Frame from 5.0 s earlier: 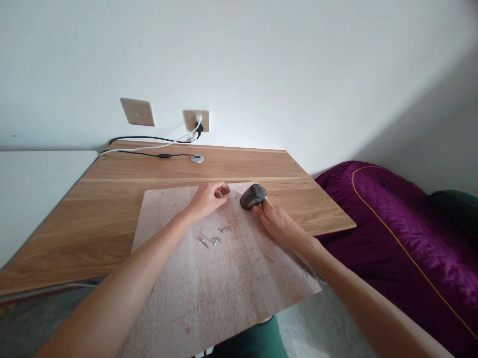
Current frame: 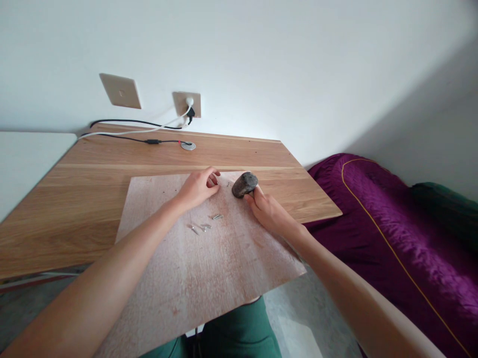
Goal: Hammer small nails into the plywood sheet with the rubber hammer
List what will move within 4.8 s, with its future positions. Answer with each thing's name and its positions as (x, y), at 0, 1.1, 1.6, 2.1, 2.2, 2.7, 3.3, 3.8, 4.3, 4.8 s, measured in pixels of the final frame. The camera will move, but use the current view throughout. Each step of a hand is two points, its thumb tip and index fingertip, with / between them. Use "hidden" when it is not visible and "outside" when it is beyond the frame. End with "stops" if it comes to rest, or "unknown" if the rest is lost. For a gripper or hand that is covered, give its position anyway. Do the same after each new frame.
rubber hammer with dark head: (249, 190) (249, 189) (249, 189) (249, 189) (249, 190) (245, 184) (230, 177) (231, 172) (232, 174) (234, 176)
left hand: (216, 187)/(220, 179) (214, 187)/(221, 179) (216, 187)/(220, 175) (214, 187)/(220, 176) (214, 187)/(220, 176) (214, 187)/(220, 175) (214, 186)/(219, 169) stops

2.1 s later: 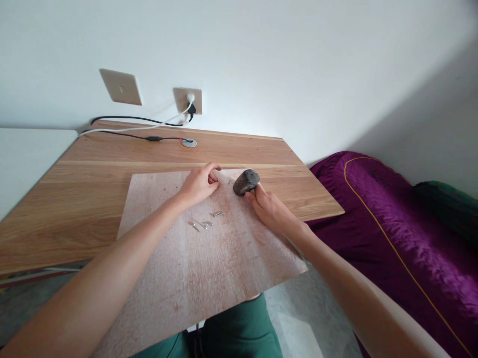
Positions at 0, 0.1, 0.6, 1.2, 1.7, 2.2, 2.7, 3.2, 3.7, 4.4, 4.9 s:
rubber hammer with dark head: (250, 187) (250, 187) (247, 181) (231, 174) stops

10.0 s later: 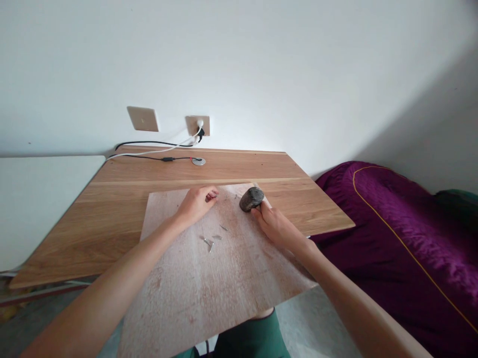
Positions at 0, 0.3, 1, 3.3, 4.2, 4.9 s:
rubber hammer with dark head: hidden (255, 202) hidden (243, 203) stops
small metal nail: hidden hidden hidden (221, 223) (204, 198) (206, 199)
left hand: (216, 199)/(219, 197) (215, 200)/(219, 193) (216, 201)/(219, 190) (218, 220)/(229, 220) (204, 199)/(206, 199) (206, 201)/(206, 201)

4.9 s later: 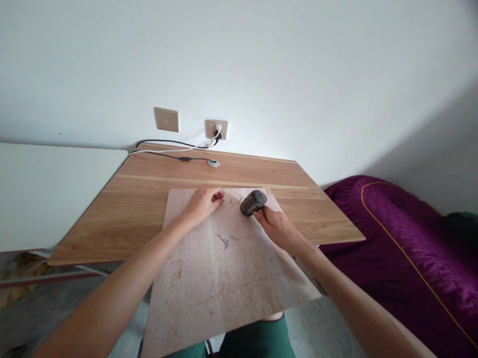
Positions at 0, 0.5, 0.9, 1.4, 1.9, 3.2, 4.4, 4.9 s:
rubber hammer with dark head: (256, 205) (233, 191) (233, 191) (236, 196) hidden (248, 205) stops
left hand: (222, 201)/(222, 200) (219, 200)/(224, 188) (218, 200)/(223, 183) (219, 200)/(223, 182) (220, 203)/(223, 188) (209, 197)/(213, 197) (212, 201)/(213, 203) (211, 201)/(216, 192)
right hand: (254, 209)/(255, 216) (235, 199)/(237, 204) (235, 199)/(237, 203) (239, 204)/(241, 208) unknown

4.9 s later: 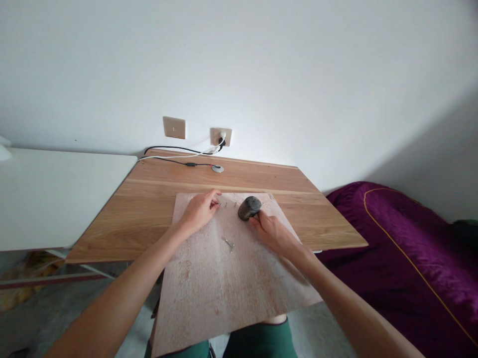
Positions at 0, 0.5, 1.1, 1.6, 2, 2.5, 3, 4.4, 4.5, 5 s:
rubber hammer with dark head: (251, 210) (238, 196) (228, 195) (229, 194) (228, 196) (241, 207) stops
small metal nail: hidden hidden hidden hidden hidden (229, 242) (228, 242) (212, 201) stops
left hand: (216, 205)/(221, 197) (217, 207)/(221, 195) (214, 206)/(219, 188) (214, 206)/(220, 189) (214, 206)/(220, 188) (219, 202)/(216, 198) (227, 247)/(229, 239) (210, 204)/(212, 203) stops
right hand: (253, 218)/(253, 221) (240, 203)/(241, 207) (231, 202)/(233, 205) (231, 202)/(233, 205) (230, 204)/(233, 208) (242, 215)/(243, 219) stops

